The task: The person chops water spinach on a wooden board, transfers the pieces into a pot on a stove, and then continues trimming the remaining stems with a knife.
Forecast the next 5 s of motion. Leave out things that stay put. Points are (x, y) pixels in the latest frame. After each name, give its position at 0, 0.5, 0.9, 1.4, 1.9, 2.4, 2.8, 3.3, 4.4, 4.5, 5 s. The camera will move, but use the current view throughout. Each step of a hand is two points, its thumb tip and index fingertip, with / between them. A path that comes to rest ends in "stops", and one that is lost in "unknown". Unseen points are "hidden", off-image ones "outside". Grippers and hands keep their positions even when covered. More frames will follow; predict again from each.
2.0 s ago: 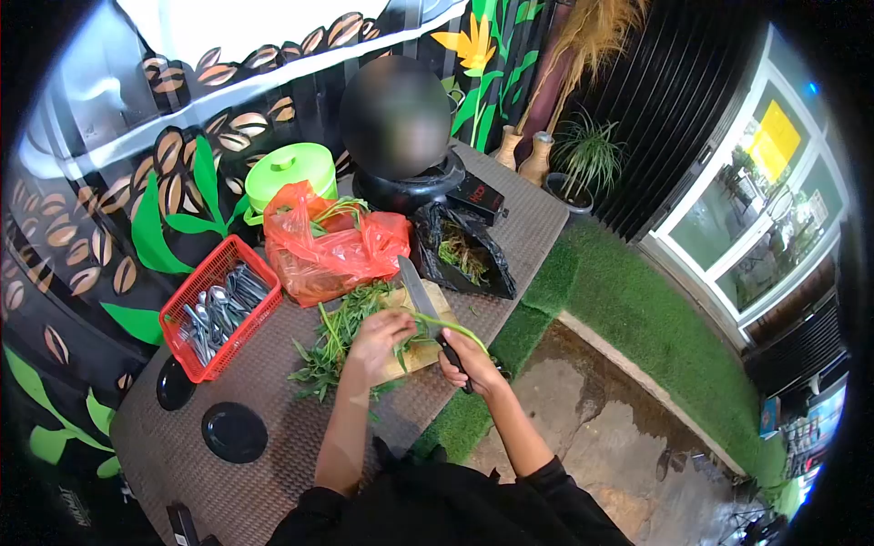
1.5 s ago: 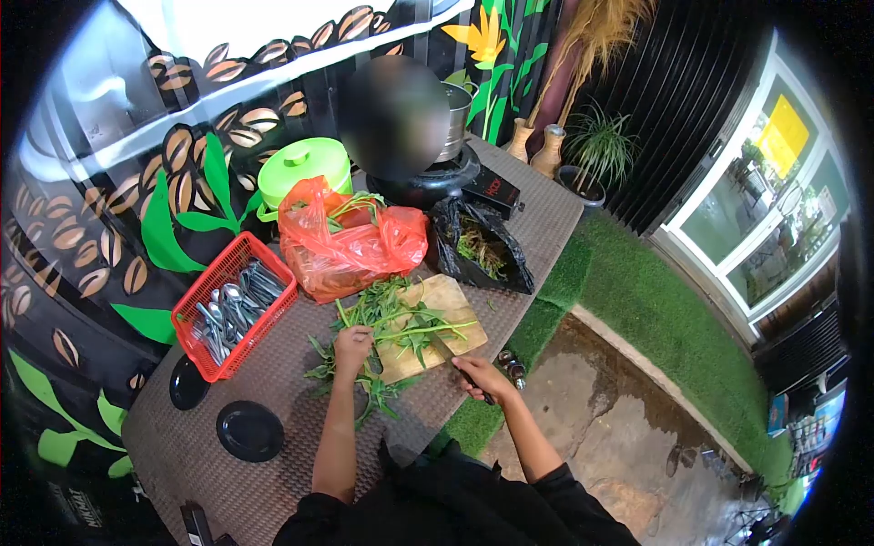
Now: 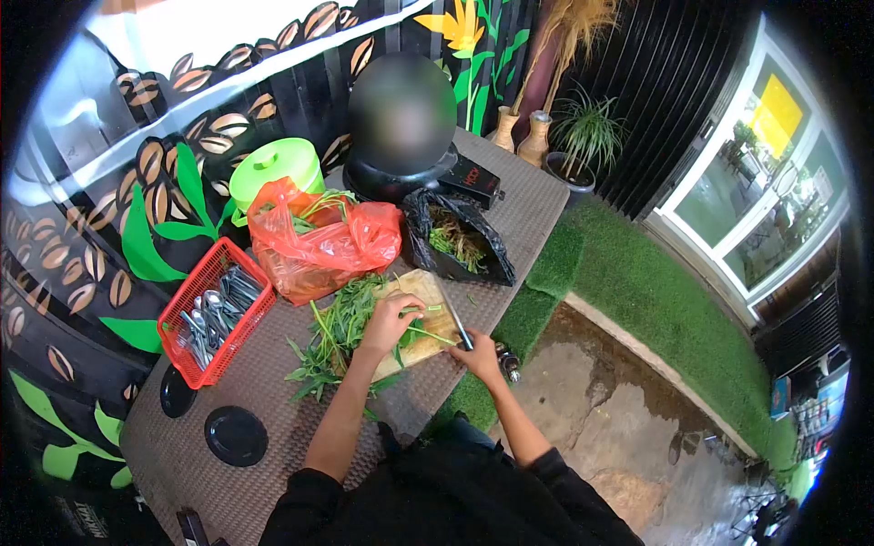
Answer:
black-handled kitchen knife: (456, 319) (417, 311) (462, 307) (457, 348) (417, 351) (447, 339) (446, 337) (437, 332) (434, 321) stops
bunch of water spinach stalks: (385, 319) (363, 331) (383, 326) (369, 326) (359, 333) (385, 333) stops
left hand: (421, 311)/(421, 302) (400, 339)/(401, 329) (426, 341)/(428, 333) (405, 320)/(406, 314) (397, 329)/(396, 322) (429, 333)/(428, 327) (430, 331)/(429, 325) (429, 328)/(428, 324) (428, 329)/(427, 325) (428, 330)/(428, 325) (423, 329)/(419, 318)
right hand: (450, 343)/(459, 332) (416, 321)/(419, 311) (459, 323)/(463, 324) (459, 369)/(465, 372) (415, 356)/(424, 353) (450, 354)/(462, 361) (447, 351)/(459, 357) (439, 348)/(453, 352) (434, 339)/(445, 343) stops

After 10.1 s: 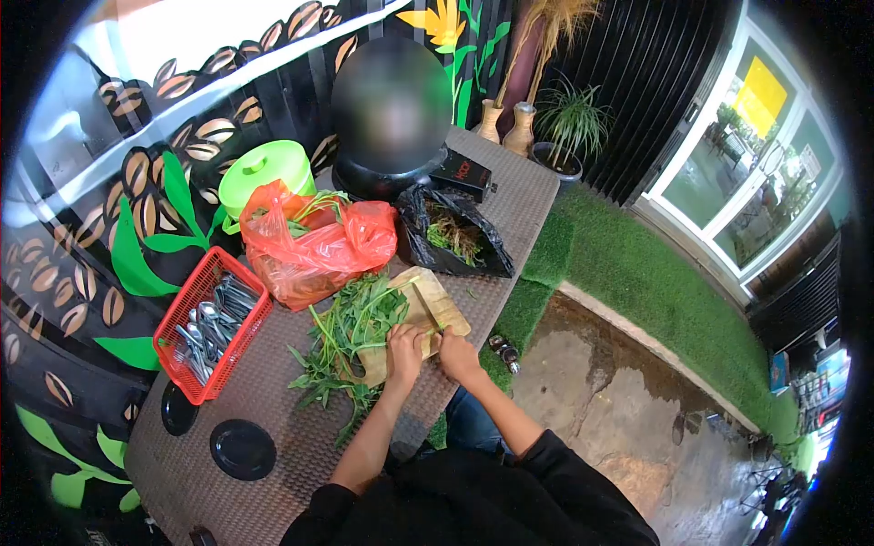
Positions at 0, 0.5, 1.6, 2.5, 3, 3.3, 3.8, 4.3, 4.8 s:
right hand: (436, 333)/(450, 332) (433, 341)/(446, 344) (442, 337)/(456, 339) (434, 336)/(446, 338) (436, 342)/(449, 340) (432, 335)/(444, 337) (426, 342)/(438, 347) (425, 346)/(438, 348) (434, 337)/(447, 340)

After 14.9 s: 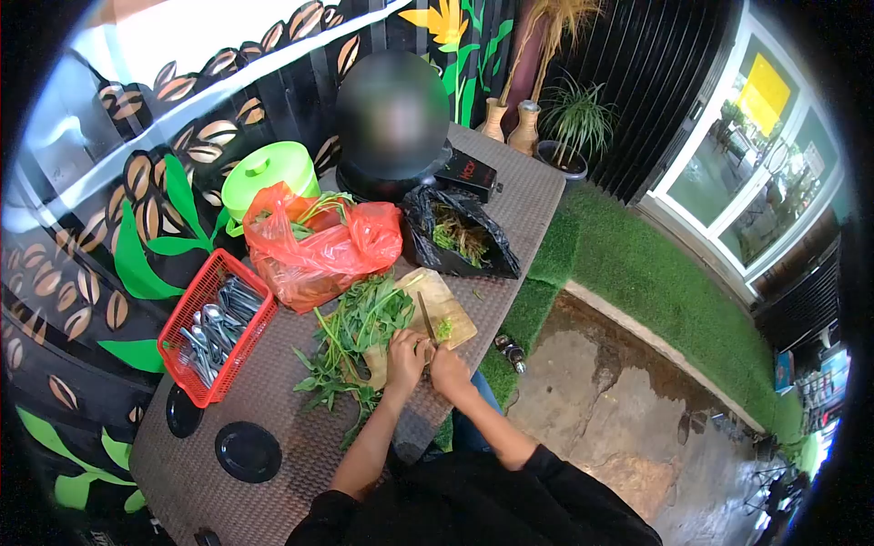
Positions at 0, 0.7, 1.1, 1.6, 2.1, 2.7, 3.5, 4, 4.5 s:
right hand: (428, 347)/(443, 348) (426, 343)/(441, 343) (446, 338)/(459, 339) (439, 350)/(451, 350) (437, 333)/(449, 332) (433, 341)/(447, 342) (434, 343)/(445, 342) (434, 344)/(446, 343) (449, 352)/(458, 341)

